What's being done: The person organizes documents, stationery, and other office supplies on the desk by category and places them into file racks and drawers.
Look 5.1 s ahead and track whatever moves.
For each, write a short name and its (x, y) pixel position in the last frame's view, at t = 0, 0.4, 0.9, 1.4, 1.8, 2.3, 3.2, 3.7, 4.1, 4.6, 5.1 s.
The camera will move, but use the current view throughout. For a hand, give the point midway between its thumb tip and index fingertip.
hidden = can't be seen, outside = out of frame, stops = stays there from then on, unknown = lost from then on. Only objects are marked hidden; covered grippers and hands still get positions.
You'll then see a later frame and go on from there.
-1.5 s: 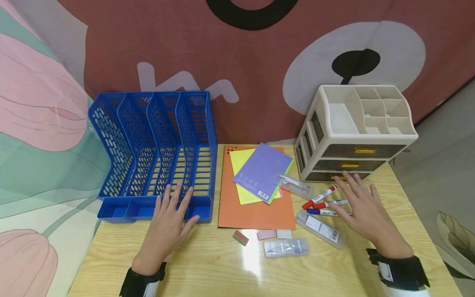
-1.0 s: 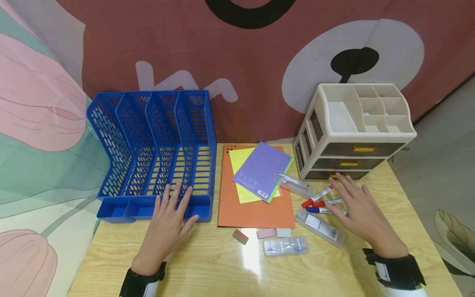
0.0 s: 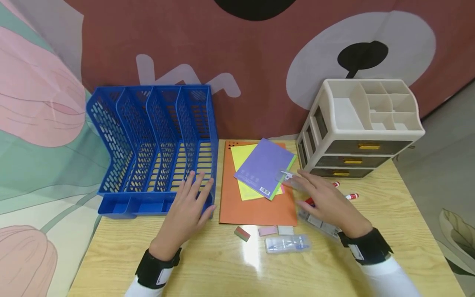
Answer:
purple notebook: (265, 168) (265, 168) (265, 168) (265, 168) (265, 167) (264, 166) (260, 164) (260, 159) (271, 155) (266, 151) (269, 154)
clear plastic compass case: (292, 180) hidden hidden hidden hidden hidden (280, 186) (280, 189) (283, 190) stops
left hand: (216, 194) (229, 193) (243, 190) (258, 188) (271, 188) (272, 188) (261, 181) (261, 172) (254, 165) (240, 165) (241, 170)
right hand: (298, 192) (283, 189) (277, 191) (274, 190) (279, 187) (280, 185) (277, 186) (278, 191) (278, 178) (283, 157) (283, 152)

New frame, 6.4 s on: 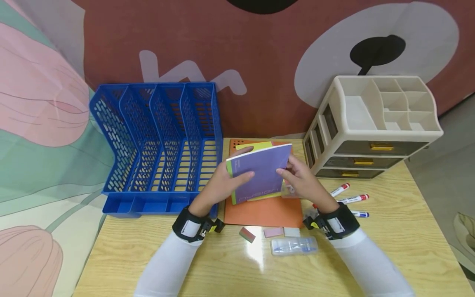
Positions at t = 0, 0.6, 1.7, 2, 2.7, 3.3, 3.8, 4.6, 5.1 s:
purple notebook: (259, 172) (248, 167) (179, 135) (176, 135) (179, 135) (191, 126) (201, 126) (208, 129) (211, 131)
left hand: (255, 163) (241, 167) (171, 138) (166, 136) (173, 134) (187, 125) (197, 123) (209, 123) (214, 127)
right hand: (278, 165) (279, 167) (293, 174) (295, 176) (296, 180) (299, 183) (303, 189) (306, 192) (306, 191)

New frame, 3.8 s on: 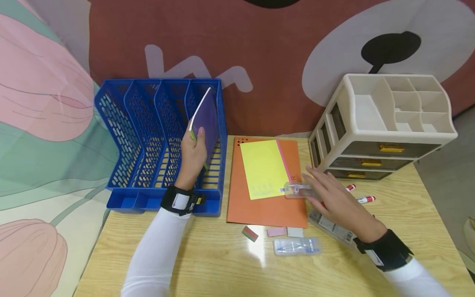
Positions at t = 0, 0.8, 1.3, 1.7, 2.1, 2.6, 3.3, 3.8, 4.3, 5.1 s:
purple notebook: (206, 124) (213, 127) (216, 128) (216, 132) (217, 138) stops
left hand: (201, 120) (213, 121) (219, 124) (220, 128) (217, 132) (216, 144) (250, 165) (256, 170) (258, 174) (258, 174)
right hand: (308, 189) (311, 192) (311, 192) (310, 192) (308, 187) (301, 177) (291, 168) (289, 162) stops

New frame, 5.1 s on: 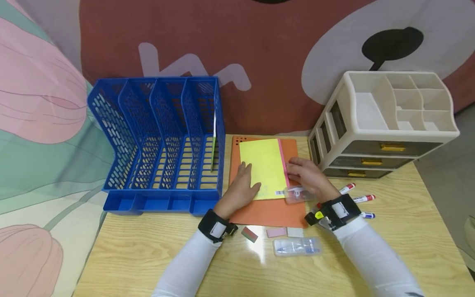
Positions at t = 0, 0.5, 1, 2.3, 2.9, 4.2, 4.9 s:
yellow notebook: (264, 168) (264, 167) (264, 162) (256, 167) (243, 155) (213, 160) (167, 155)
left hand: (257, 174) (258, 179) (255, 169) (250, 144) (245, 149) (210, 165) (167, 163)
right hand: (291, 163) (285, 164) (279, 159) (259, 173) (249, 187) (293, 182) (305, 184)

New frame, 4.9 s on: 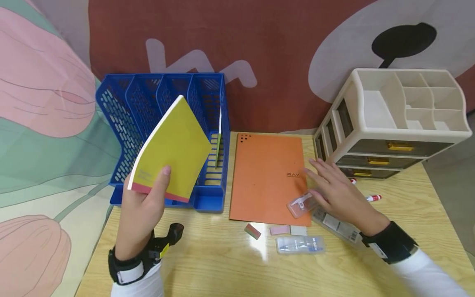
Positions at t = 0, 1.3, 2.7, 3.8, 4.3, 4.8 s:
yellow notebook: (173, 151) (196, 129) (213, 120) (216, 130) stops
left hand: (172, 158) (193, 123) (213, 117) (217, 130) (207, 140) (231, 161)
right hand: (310, 183) (326, 191) (329, 199) (330, 199) (322, 192) (317, 178)

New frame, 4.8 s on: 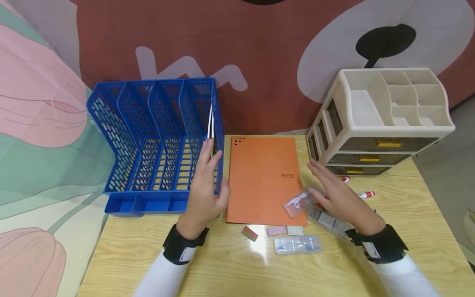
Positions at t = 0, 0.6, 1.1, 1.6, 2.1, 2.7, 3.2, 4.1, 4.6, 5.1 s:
left hand: (224, 164) (247, 167) (247, 167) (244, 171) (242, 168) (236, 164) (238, 162) (250, 166) (250, 159) (252, 158)
right hand: (310, 177) (299, 167) (291, 168) (295, 166) (296, 167) (300, 166) (299, 168) (296, 171) (300, 163) (299, 160)

